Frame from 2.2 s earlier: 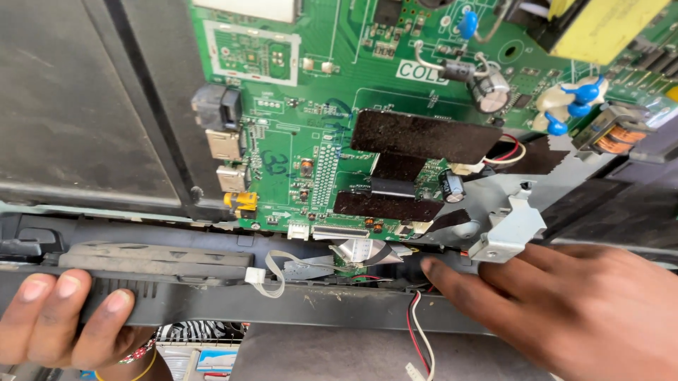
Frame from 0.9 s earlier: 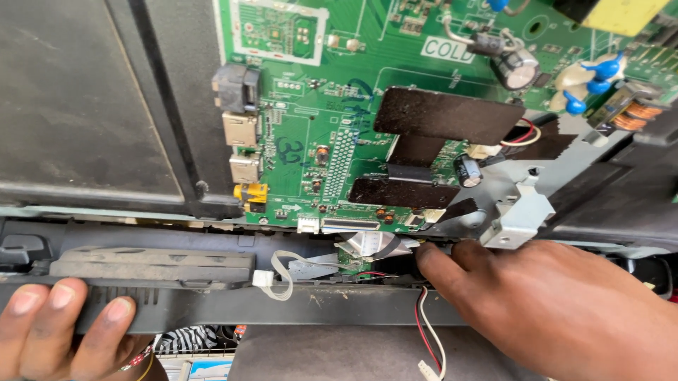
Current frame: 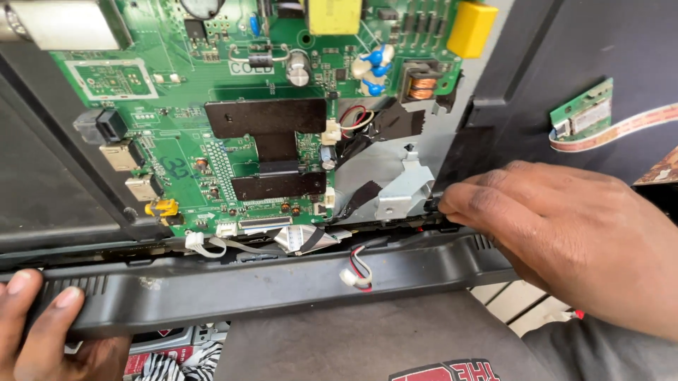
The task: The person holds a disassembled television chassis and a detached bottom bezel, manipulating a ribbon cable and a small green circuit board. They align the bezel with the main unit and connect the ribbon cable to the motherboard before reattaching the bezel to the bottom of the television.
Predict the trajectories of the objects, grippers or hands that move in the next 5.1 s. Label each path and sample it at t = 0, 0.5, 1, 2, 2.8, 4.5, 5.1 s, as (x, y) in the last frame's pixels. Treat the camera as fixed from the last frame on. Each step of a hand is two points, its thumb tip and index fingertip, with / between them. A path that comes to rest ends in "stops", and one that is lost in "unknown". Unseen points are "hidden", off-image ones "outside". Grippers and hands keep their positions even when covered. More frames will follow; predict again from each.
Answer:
long black TV bezel with speakers: (291, 284) (292, 281) (283, 280) (299, 272) (305, 285) hidden hidden
small green circuit board with ribbon cable: (584, 116) (584, 116) (584, 116) (584, 116) (584, 116) (584, 116) (506, 223)
right hand: (487, 213)/(449, 206) (445, 236)/(438, 218) (441, 227)/(415, 233) (451, 260)/(478, 228) (450, 320)/(444, 238) unknown

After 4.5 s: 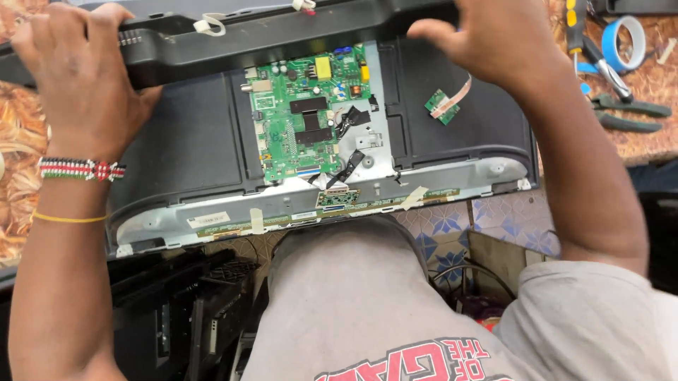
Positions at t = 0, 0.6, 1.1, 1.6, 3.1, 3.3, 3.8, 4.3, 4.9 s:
long black TV bezel with speakers: (270, 34) (207, 59) hidden hidden hidden hidden hidden hidden hidden
small green circuit board with ribbon cable: (443, 107) (430, 151) (350, 264) (388, 265) (344, 225) (344, 223) stops
left hand: (151, 88)/(116, 16) (190, 136)/(124, 62) (371, 259)/(363, 241) (395, 254)/(386, 245) (361, 226)/(327, 170) (363, 222)/(325, 166) (363, 217)/(326, 162) stops

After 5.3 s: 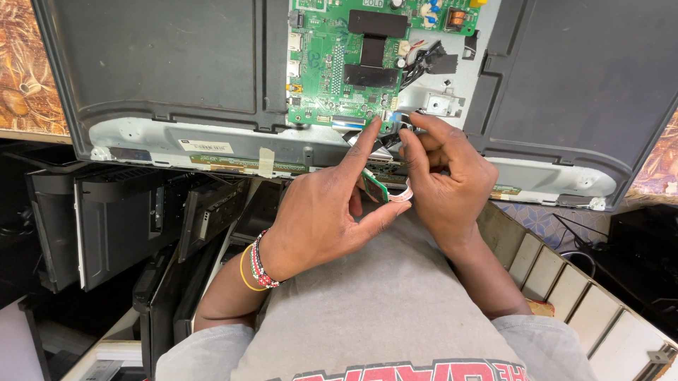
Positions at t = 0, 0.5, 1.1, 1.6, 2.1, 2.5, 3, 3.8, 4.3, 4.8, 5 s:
small green circuit board with ribbon cable: (375, 186) (374, 184) (373, 182) (373, 184) (375, 184) (380, 187) (383, 186) (394, 213) (397, 230) (411, 236) (417, 232)
left hand: (405, 208)/(378, 119) (403, 207)/(378, 119) (402, 203)/(379, 118) (402, 207)/(379, 118) (404, 208)/(381, 120) (408, 212)/(392, 125) (411, 211)/(385, 119) (407, 240)/(409, 196) (386, 239)/(404, 190) (395, 234)/(428, 221) (424, 263)/(419, 209)
right hand: (408, 132)/(416, 119) (397, 130)/(411, 113) (401, 122)/(403, 110) (411, 129)/(406, 113) (410, 128)/(400, 116) (408, 127)/(398, 116) (408, 128)/(399, 116) (483, 140)/(471, 130) (423, 240)/(424, 222) (439, 232)/(431, 224) (433, 244)/(429, 214)

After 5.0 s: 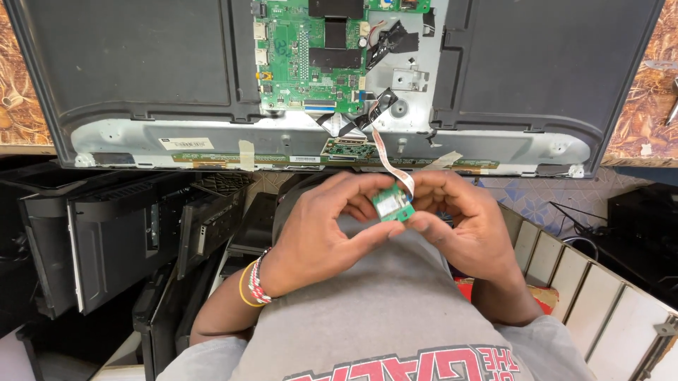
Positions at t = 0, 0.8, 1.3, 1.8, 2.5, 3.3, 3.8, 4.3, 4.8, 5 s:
small green circuit board with ribbon cable: (393, 204) (418, 179) (442, 171) (460, 179) (438, 174) (460, 140) (422, 189) (429, 154) stops
left hand: (400, 231)/(393, 181) (407, 177)/(405, 160) (399, 171)/(405, 149) (420, 163)/(413, 128) (374, 156)/(393, 144) (386, 152)/(400, 131) (385, 157)/(395, 142) (412, 182)/(410, 154) (409, 192)/(415, 153) (410, 193)/(416, 148)
right hand: (411, 215)/(405, 187) (424, 185)/(442, 161) (446, 175)/(462, 161) (465, 187)/(494, 170) (444, 176)/(448, 149) (467, 142)/(478, 122) (429, 196)/(429, 180) (432, 165)/(445, 152) (437, 156)/(448, 154) (437, 154)/(443, 155)

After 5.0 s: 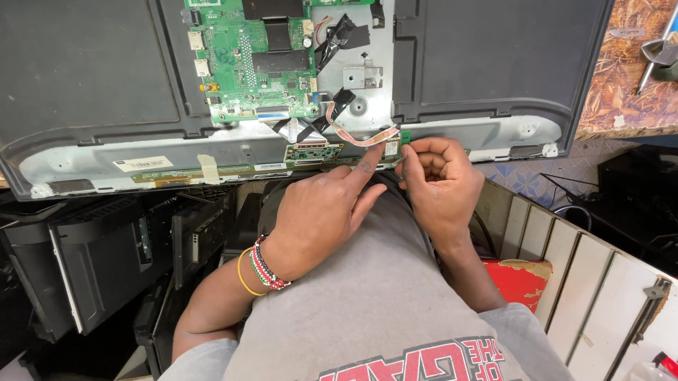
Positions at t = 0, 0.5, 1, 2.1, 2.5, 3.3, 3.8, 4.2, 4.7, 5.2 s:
left hand: (381, 190)/(383, 143) (377, 178)/(379, 144) (381, 187)/(379, 149) (383, 204)/(374, 159) (377, 204)/(362, 157) (396, 224)/(373, 154) (402, 236)/(377, 154) (403, 238)/(376, 154) (332, 259)/(330, 181) outside
right hand: (406, 146)/(413, 147) (406, 144)/(412, 150) (405, 144)/(411, 151) (381, 136)/(439, 64) (381, 137)/(438, 66) (399, 143)/(409, 130) (399, 140)/(407, 133) (398, 145)/(407, 132) (424, 141)/(451, 104) outside

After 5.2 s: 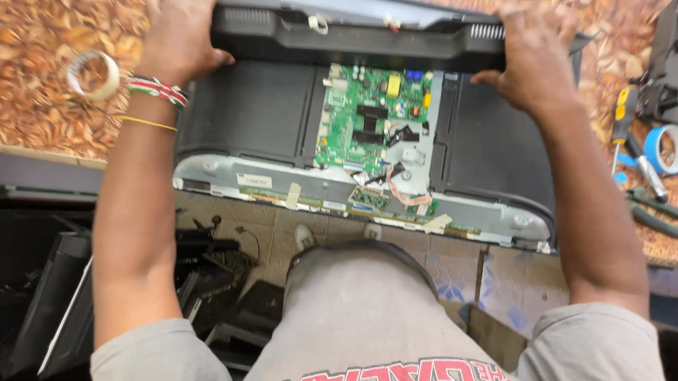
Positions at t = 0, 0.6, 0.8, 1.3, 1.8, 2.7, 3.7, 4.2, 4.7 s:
long black TV bezel with speakers: (358, 36) (343, 81) (309, 202) (345, 273) (413, 314) (370, 279) (350, 265) (343, 265) (341, 268)
left hand: (231, 59)/(207, 17) (104, 77)/outside (223, 144)/(128, 105) (334, 300)/(358, 254) (415, 340)/(412, 269) (375, 284)/(374, 243) (357, 262)/(360, 236) stops
right hand: (473, 82)/(504, 17) (517, 149)/(549, 127) (494, 236)/(490, 216) (459, 319)/(450, 278) (472, 275)/(467, 277) (453, 240)/(451, 238) (419, 212)/(427, 214) (417, 209)/(428, 214) (422, 215)/(425, 215)

